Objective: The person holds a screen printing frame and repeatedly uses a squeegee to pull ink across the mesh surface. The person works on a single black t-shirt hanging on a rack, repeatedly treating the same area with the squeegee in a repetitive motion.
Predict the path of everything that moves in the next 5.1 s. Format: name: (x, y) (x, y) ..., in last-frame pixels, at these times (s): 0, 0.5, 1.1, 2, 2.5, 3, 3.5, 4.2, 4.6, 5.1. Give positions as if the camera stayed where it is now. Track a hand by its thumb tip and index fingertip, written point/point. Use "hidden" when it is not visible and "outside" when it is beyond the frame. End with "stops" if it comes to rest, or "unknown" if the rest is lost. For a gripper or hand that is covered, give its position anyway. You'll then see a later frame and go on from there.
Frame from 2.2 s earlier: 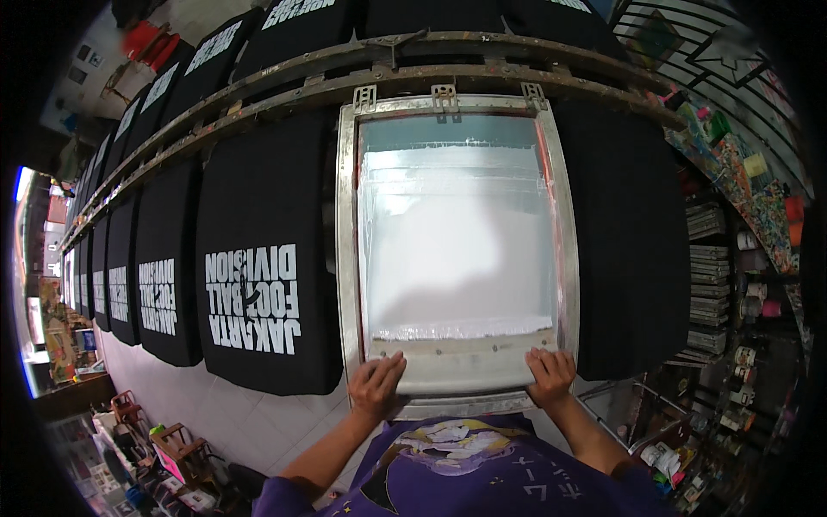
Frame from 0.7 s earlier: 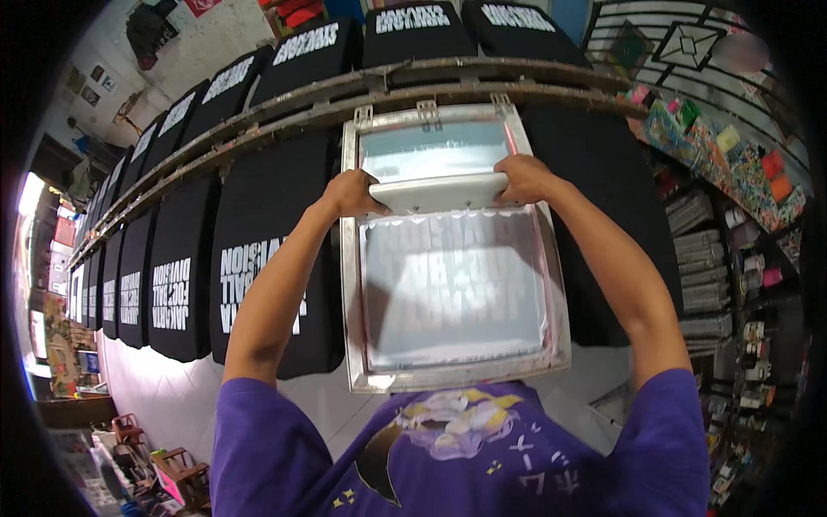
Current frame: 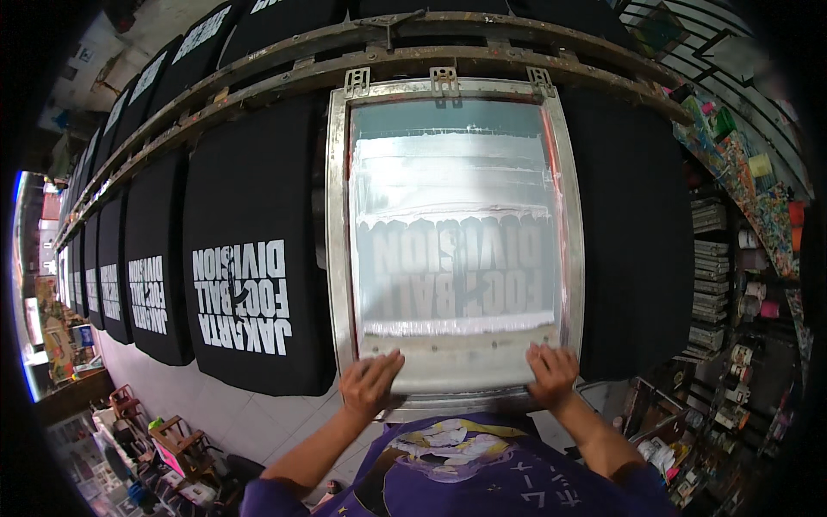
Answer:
metal screen printing frame: (455, 237) (455, 237) (455, 237) (457, 245) (462, 226) (490, 257) (609, 351) (620, 408) (653, 371) (665, 313)
wide metal squeegee: (460, 363) (454, 198) (463, 399) (464, 400) (462, 388) (475, 421) (526, 462) (542, 485) (587, 456) (619, 429)
left hand: (390, 368)/(400, 356) (378, 225)/(364, 188) (409, 422)/(412, 406) (341, 389)/(344, 394) (335, 338)/(342, 341) (359, 377)/(362, 372) (487, 433)/(474, 410) (533, 463)/(523, 441) (592, 428)/(577, 410) (607, 403)/(589, 391)
right hand: (535, 367)/(531, 351) (541, 219)/(533, 185) (525, 413)/(520, 392) (589, 340)/(581, 334) (594, 297)/(578, 294) (607, 346)/(589, 349) (640, 444)/(630, 430) (636, 475)/(628, 465) (671, 440)/(664, 432) (704, 389)/(698, 380)

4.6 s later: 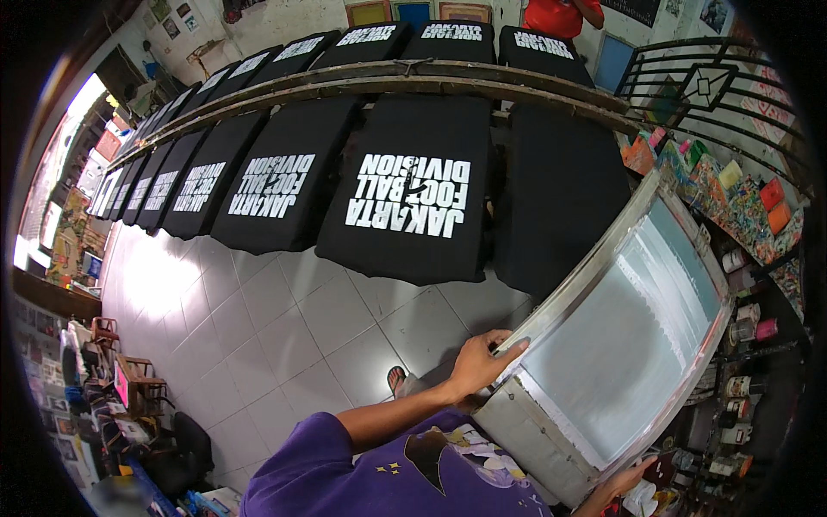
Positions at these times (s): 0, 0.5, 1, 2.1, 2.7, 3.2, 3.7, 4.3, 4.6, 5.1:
metal screen printing frame: (615, 339) (621, 274) (612, 231) (597, 223) (587, 213) stops
wide metal squeegee: (535, 443) (576, 403) (595, 352) (605, 337) (597, 323) (600, 313) stops
left hand: (525, 345)/(513, 338) (539, 310)/(525, 315) (543, 264)/(523, 274) (533, 267)/(521, 279) (505, 263)/(496, 275) (515, 253)/(505, 266) (508, 259)/(494, 269) (510, 254)/(492, 256) stops
right hand: (655, 456)/(646, 457) (692, 380)/(685, 384) (702, 315)/(691, 327) (694, 280)/(677, 291) (679, 263)/(663, 279) (676, 262)/(663, 278) (663, 270)/(655, 280) (665, 264)/(663, 263) stops

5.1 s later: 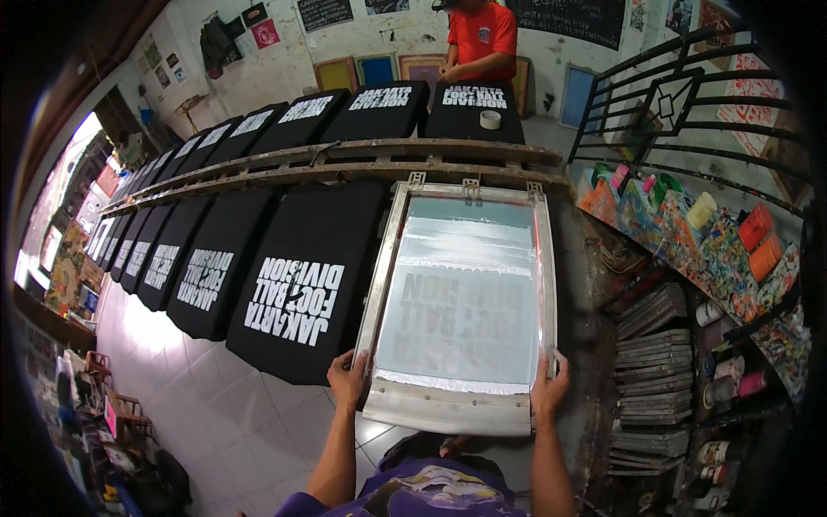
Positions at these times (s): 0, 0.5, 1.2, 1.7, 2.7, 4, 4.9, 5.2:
wide metal squeegee: (447, 408) (448, 409) (446, 408) (445, 405) (453, 388) (452, 400) (468, 256) (460, 341)
left hand: (364, 352)/(351, 351) (367, 354)/(358, 353) (366, 353)/(357, 353) (351, 343)/(352, 344) (395, 384)/(398, 373) (395, 404)/(403, 384) (423, 255)/(420, 245) (398, 344)/(407, 327)
right hand: (546, 357)/(555, 352) (551, 355)/(558, 350) (529, 375)/(557, 352) (503, 435)/(504, 417) (523, 393)/(519, 385) (525, 409)/(521, 399) (520, 262)/(522, 256) (526, 350)/(523, 344)

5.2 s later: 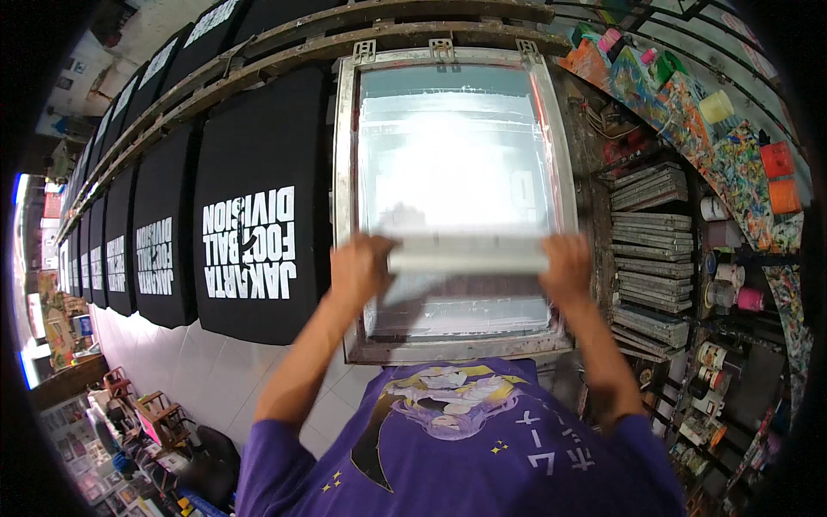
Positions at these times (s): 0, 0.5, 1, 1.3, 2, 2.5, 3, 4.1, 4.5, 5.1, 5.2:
wide metal squeegee: (465, 255) (465, 346) (456, 154) (456, 134) (464, 345) (455, 135) (466, 360) (461, 335) (455, 120) (461, 339) (463, 338)
left hand: (388, 270)/(394, 247) (399, 363)/(404, 340) (392, 177)/(382, 154) (397, 154)/(386, 134) (394, 358)/(403, 341) (393, 163)/(378, 142) (393, 366)/(404, 354) (400, 342)/(405, 328) (392, 145)/(380, 124) (400, 362)/(410, 339) (411, 370)/(412, 342)
right hand: (546, 256)/(542, 249) (543, 347)/(540, 339) (523, 169)/(526, 152) (522, 146)/(526, 139) (545, 347)/(538, 337) (524, 159)/(526, 137) (539, 368)/(533, 351) (537, 343)/(533, 328) (521, 140)/(524, 119) (528, 354)/(524, 333) (527, 357)/(525, 332)

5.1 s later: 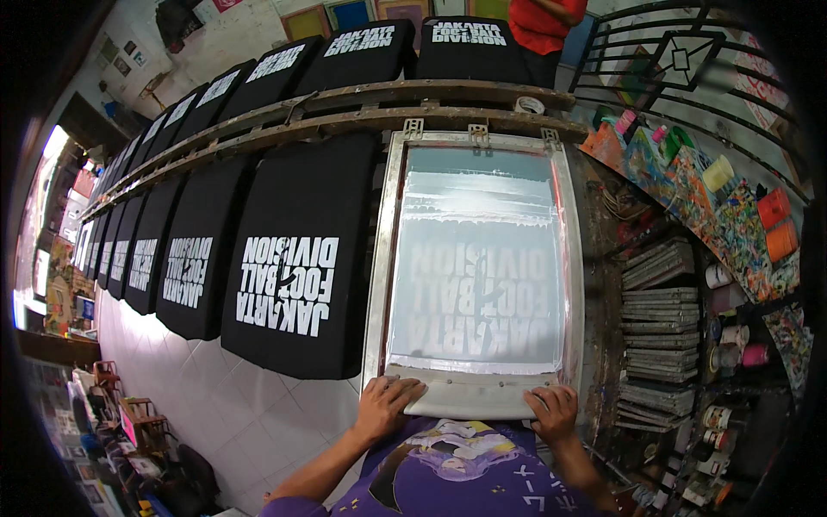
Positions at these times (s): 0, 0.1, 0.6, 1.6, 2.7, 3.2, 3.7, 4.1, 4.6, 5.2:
metal screen printing frame: (478, 262) (478, 262) (472, 262) (531, 285) (637, 363) (640, 348) (642, 350) (650, 366) (651, 367) (648, 357)
wide metal squeegee: (470, 394) (472, 394) (475, 389) (511, 419) (564, 474) (577, 469) (581, 471) (586, 475) (589, 472) (589, 466)
left hand: (410, 410)/(423, 389) (420, 418)/(425, 392) (372, 374)/(371, 375) (409, 377)/(404, 365) (534, 432)/(523, 410) (533, 440)/(518, 422) (545, 441)/(526, 421) (564, 439)/(544, 419) (569, 433)/(548, 406) (567, 432)/(546, 412)
right hand: (531, 413)/(528, 393) (530, 416)/(529, 391) (580, 362)/(585, 353) (646, 351)/(636, 353) (680, 443)/(664, 438) (685, 421)/(670, 415) (691, 425)/(679, 417) (694, 434)/(683, 429) (698, 438)/(685, 429) (696, 428)/(684, 422)

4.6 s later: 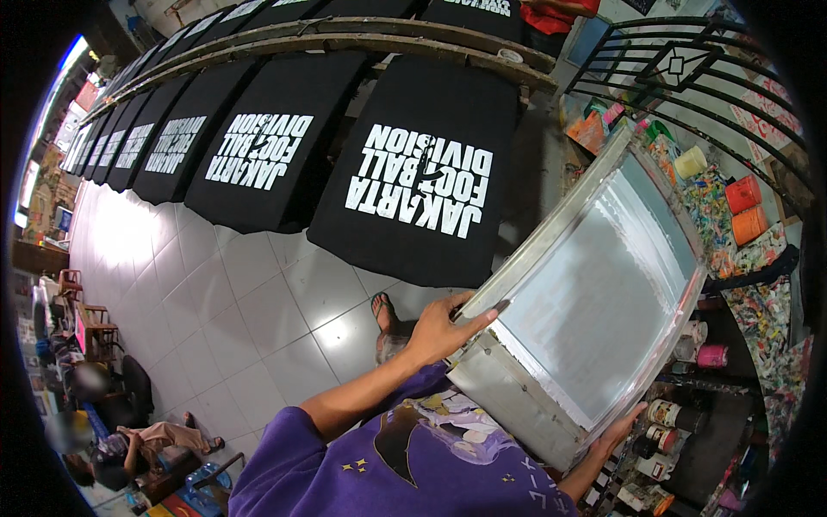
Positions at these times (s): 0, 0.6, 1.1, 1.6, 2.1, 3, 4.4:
metal screen printing frame: (594, 292) (592, 284) (594, 286) (585, 267) (597, 270) (596, 282) (593, 266)
left hand: (493, 317)/(474, 295) (489, 310)/(471, 297) (483, 318)/(469, 306) (476, 304)/(461, 292) (482, 281)/(473, 271) (482, 290)/(471, 278) (463, 328)/(450, 314)

